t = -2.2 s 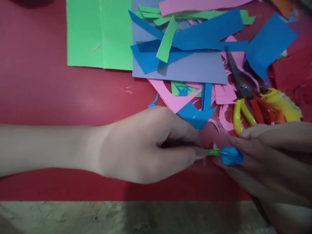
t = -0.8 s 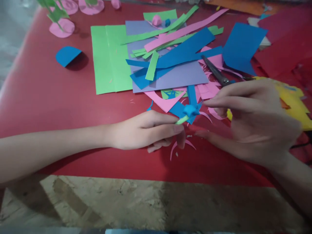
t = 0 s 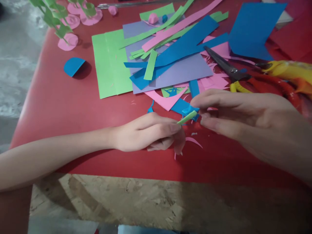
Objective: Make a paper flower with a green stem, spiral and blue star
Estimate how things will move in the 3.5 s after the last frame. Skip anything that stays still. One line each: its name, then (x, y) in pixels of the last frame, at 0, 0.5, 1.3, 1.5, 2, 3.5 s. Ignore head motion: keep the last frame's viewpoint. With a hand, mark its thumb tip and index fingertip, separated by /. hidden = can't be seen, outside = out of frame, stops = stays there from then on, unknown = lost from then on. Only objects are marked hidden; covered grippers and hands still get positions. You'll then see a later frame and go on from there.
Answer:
blue paper flower with green stem: (189, 116) (189, 117) (189, 119) (189, 118) (190, 121) (189, 109)
left hand: (182, 124)/(153, 149) (183, 126)/(150, 148) (183, 129)/(160, 154) (182, 127)/(169, 156) (182, 130)/(175, 155) (187, 124)/(183, 145)
right hand: (194, 118)/(187, 114) (200, 116)/(190, 114) (199, 115)/(189, 116) (201, 114)/(190, 116) (192, 121)/(187, 118) (192, 120)/(189, 115)

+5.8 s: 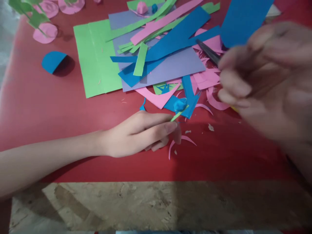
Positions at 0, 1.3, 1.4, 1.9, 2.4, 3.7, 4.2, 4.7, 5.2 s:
left hand: (176, 123)/(176, 145) (173, 118)/(170, 143) (175, 117)/(169, 142) unknown
right hand: (237, 53)/(228, 67) (207, 85)/(206, 87) (199, 100)/(195, 95) unknown

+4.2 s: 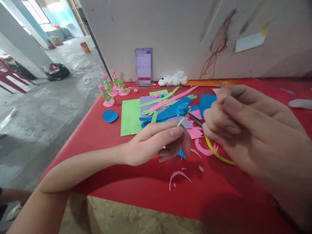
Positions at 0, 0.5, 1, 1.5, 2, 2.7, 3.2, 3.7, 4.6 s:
right hand: (219, 98)/(216, 103) (224, 103)/(225, 105) (196, 120)/(192, 111) (220, 102)/(221, 105) (219, 107)/(220, 106) (219, 102)/(222, 105) (201, 113)/(200, 112) (196, 114)/(189, 113) (193, 117)/(190, 111)

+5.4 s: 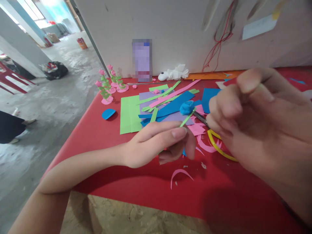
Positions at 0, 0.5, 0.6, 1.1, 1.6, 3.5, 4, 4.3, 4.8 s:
blue paper flower with green stem: (187, 112) (188, 114) (189, 115) (189, 115) (189, 115) (200, 155) (204, 165) (203, 167) (182, 125)
left hand: (189, 126)/(187, 159) (193, 128)/(188, 161) (192, 129)/(188, 162) (193, 129)/(188, 161) (191, 130)/(188, 162) (197, 165)/(196, 184) (199, 178)/(198, 195) (198, 182)/(199, 200) (184, 140)/(188, 170)
right hand: (231, 86)/(238, 95) (197, 114)/(190, 112) (197, 114)/(190, 113) (232, 89)/(239, 96) (195, 117)/(191, 110) unknown

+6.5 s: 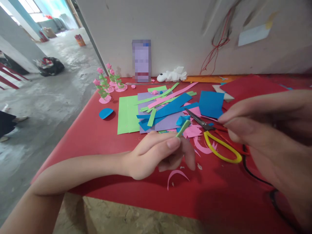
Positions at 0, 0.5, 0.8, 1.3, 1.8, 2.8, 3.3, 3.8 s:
left hand: (183, 137)/(192, 181) (182, 136)/(190, 177) (184, 136)/(188, 173) (182, 134)/(190, 172) (183, 135)/(185, 171) (185, 133)/(186, 173) (185, 135)/(185, 173) (186, 136)/(189, 173)

